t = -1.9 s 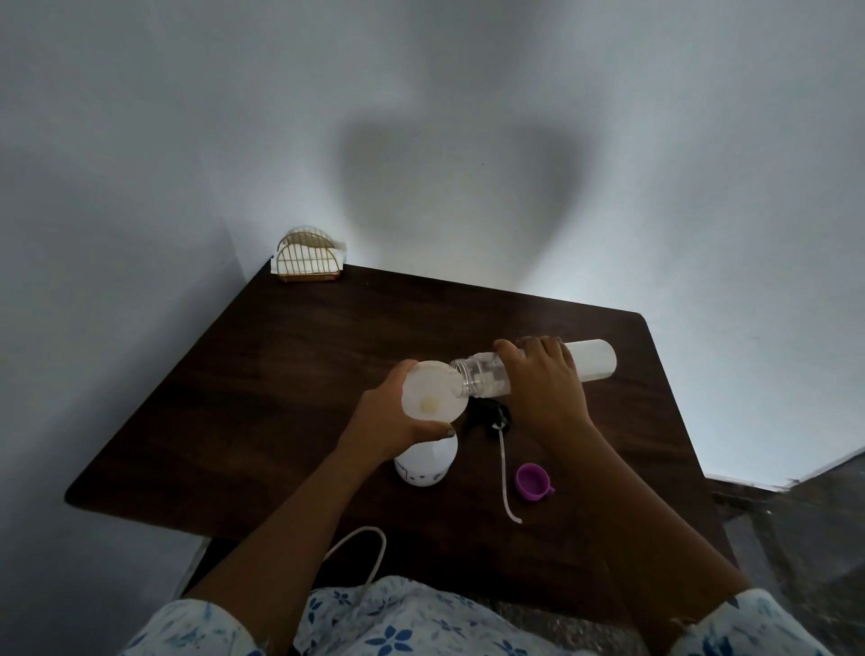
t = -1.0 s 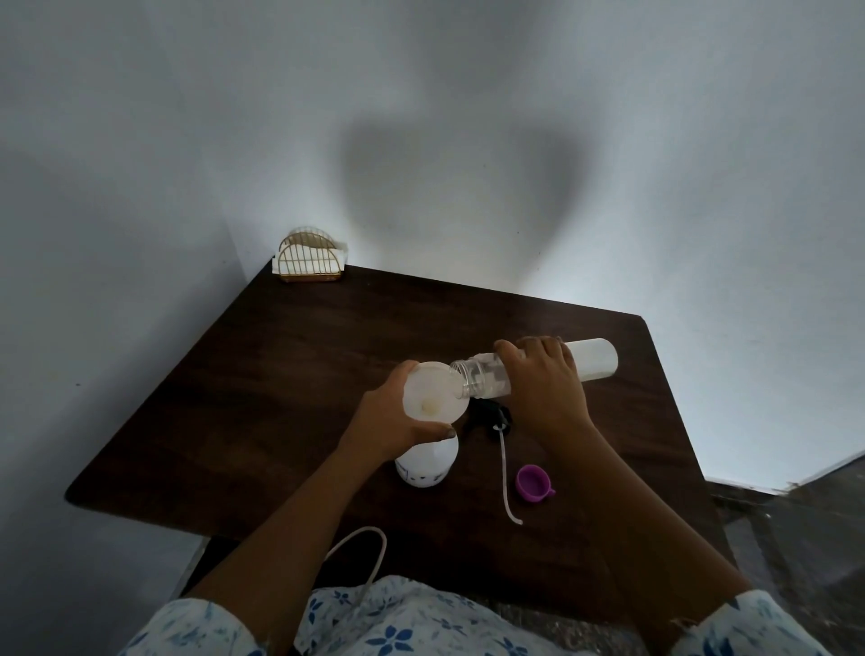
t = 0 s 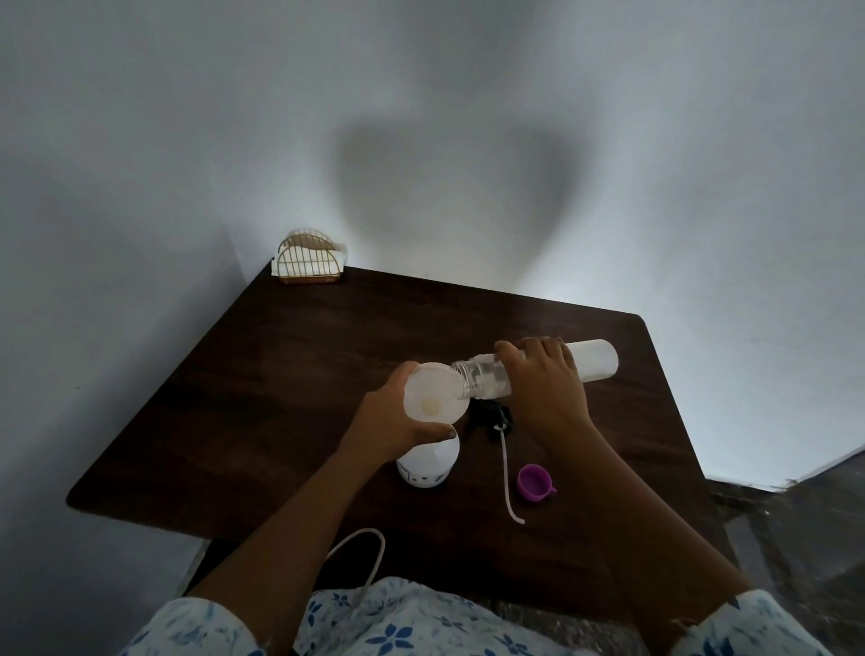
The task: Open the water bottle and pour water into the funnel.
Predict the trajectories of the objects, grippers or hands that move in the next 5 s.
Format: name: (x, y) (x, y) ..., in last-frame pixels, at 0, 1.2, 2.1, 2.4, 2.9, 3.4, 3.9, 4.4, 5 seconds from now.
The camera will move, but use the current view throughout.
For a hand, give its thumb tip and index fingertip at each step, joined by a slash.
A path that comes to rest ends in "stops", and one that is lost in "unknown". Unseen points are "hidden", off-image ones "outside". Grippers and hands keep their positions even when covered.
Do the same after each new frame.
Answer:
clear plastic water bottle: (537, 369) (537, 367) (537, 368) (538, 367) (539, 368) (541, 368) (543, 376) (533, 394) (510, 387)
right hand: (503, 395)/(500, 345) (504, 401)/(501, 350) (506, 403)/(502, 352) (506, 403)/(502, 353) (508, 408)/(504, 356) (509, 406)/(505, 356) (516, 410)/(511, 358) (508, 402)/(506, 358) (494, 404)/(503, 358)

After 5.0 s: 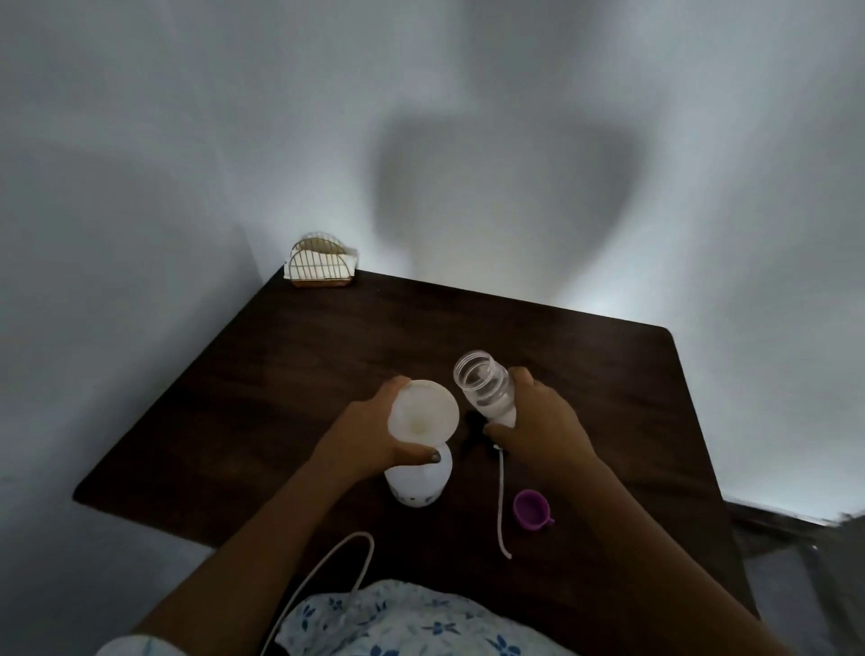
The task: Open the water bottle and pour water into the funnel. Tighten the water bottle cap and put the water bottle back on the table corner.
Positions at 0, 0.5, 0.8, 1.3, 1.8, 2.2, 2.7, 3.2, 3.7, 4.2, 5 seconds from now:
clear plastic water bottle: (503, 407) (512, 395) (521, 387) (529, 398) (548, 426) (556, 437) (567, 447) (567, 443) (563, 434) (560, 443) (574, 405)
purple bottle cap: (531, 509) (531, 509) (531, 509) (525, 505) (577, 449) (621, 355) (628, 379) (622, 370) (607, 366) (604, 370) (611, 339)
left hand: (438, 456)/(413, 377) (491, 405)/(450, 330) (541, 390)/(527, 340) (554, 402)/(544, 349) (586, 447)/(573, 388) (602, 451)/(589, 393) (608, 447)/(606, 378) (620, 449)/(612, 371) (607, 439)/(610, 360) (605, 436)/(609, 352) (607, 414)/(616, 342)
right hand: (485, 425)/(498, 376) (480, 403)/(509, 353) (491, 400)/(522, 338) (525, 514)/(531, 458) (562, 446)/(566, 426) (588, 367)/(624, 352) (567, 397)/(640, 328) (624, 383)/(654, 349) (597, 381)/(671, 333) (576, 390)/(671, 320) (558, 351)/(603, 287)

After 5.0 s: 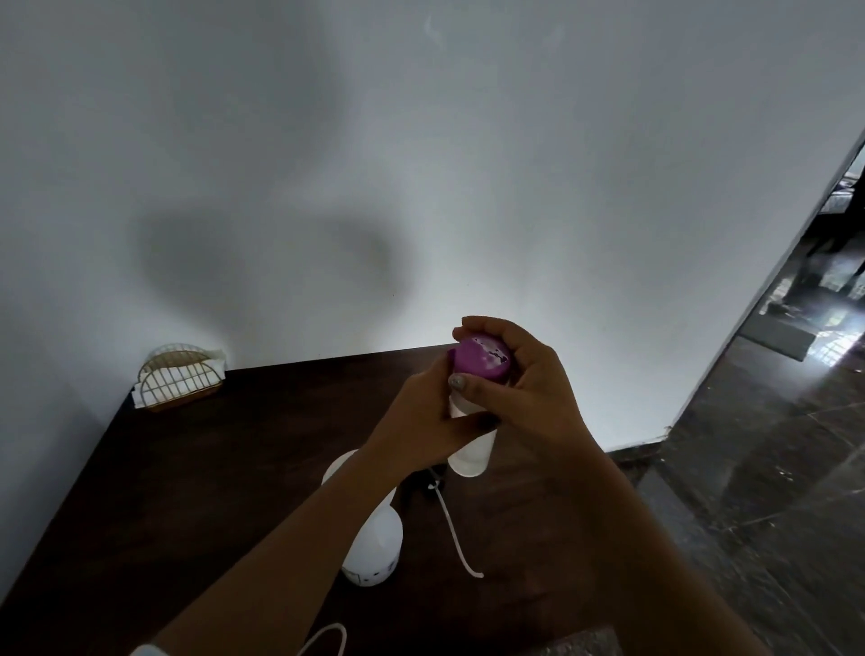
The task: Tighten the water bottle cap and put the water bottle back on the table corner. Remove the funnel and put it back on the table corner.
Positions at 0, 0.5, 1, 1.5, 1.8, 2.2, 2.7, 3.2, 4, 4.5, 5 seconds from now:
clear plastic water bottle: (473, 418) (435, 390) (309, 358) (263, 359) (253, 354) stops
purple bottle cap: (481, 358) (433, 327) (299, 307) (250, 325) (240, 317) (237, 306) stops
white plastic funnel: (350, 477) (350, 477) (350, 477) (350, 477) (350, 477) (350, 477) (350, 477) (350, 477) (329, 496) (356, 469) (369, 464)
left hand: (497, 414)/(484, 359) (444, 379)/(431, 331) (323, 345)/(306, 311) (274, 342)/(258, 329) (259, 339)/(241, 326) (257, 334)/(234, 320) (258, 344)/(229, 322) (269, 374)/(239, 346) (359, 558)/(295, 481) (373, 542)/(343, 505) (362, 520)/(350, 498)
right hand: (450, 379)/(463, 324) (396, 343)/(420, 293) (287, 322)/(285, 274) (251, 336)/(233, 312) (250, 329)/(238, 308) (266, 334)/(235, 296) (270, 350)/(240, 298) (263, 365)/(274, 322) (340, 553)/(307, 453) (352, 508)/(339, 428) (369, 494)/(364, 424)

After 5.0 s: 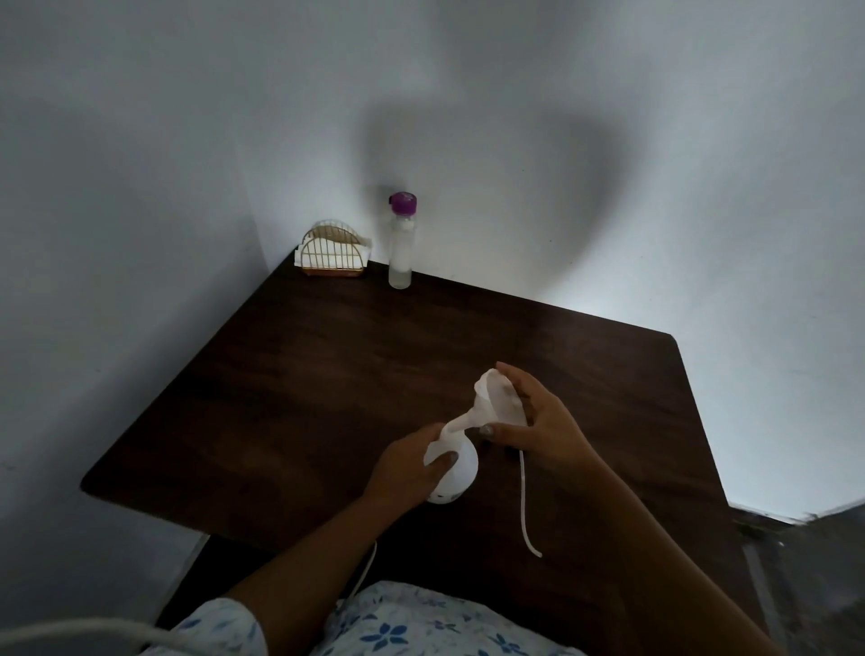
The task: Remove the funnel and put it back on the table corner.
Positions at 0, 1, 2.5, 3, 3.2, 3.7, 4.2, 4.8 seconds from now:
white plastic funnel: (491, 404) (496, 407) (448, 314) (448, 291) (446, 289) (450, 285) (441, 281) (441, 281)
left hand: (456, 448)/(449, 423) (454, 450)/(446, 423) (421, 308)/(429, 300) (426, 288)/(430, 288) (426, 288)/(429, 286) (435, 293)/(427, 276) (439, 297)/(427, 271) (453, 365)/(439, 320)
right hand: (477, 431)/(493, 362) (480, 434)/(497, 363) (425, 341)/(465, 280) (455, 312)/(465, 264) (452, 307)/(462, 267) (459, 309)/(468, 269) (454, 306)/(475, 264) (467, 362)/(492, 316)

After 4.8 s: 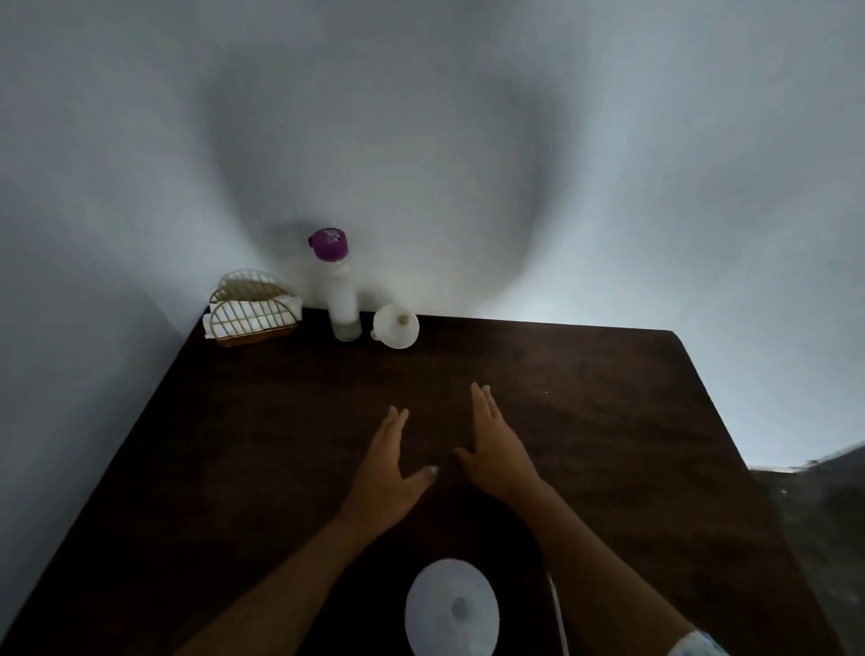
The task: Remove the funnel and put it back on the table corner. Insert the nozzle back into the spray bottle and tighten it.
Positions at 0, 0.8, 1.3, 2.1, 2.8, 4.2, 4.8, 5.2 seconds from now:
black spray nozzle with white tube: hidden (529, 529) (514, 518) (576, 404) (671, 502) (467, 612) (448, 616) (447, 597)
left hand: (437, 468)/(406, 404) (483, 627)/(454, 557) (474, 622)/(462, 575) (472, 616)/(457, 569) (473, 620)/(449, 571) (475, 632)/(466, 628) (467, 639)/(459, 589) (467, 635)/(467, 587)
right hand: (453, 450)/(474, 378) (529, 594)/(518, 556) (523, 538)/(522, 490) (560, 423)/(570, 387) (638, 485)/(633, 437) (475, 619)/(452, 574) (441, 645)/(459, 554) (428, 632)/(477, 538)

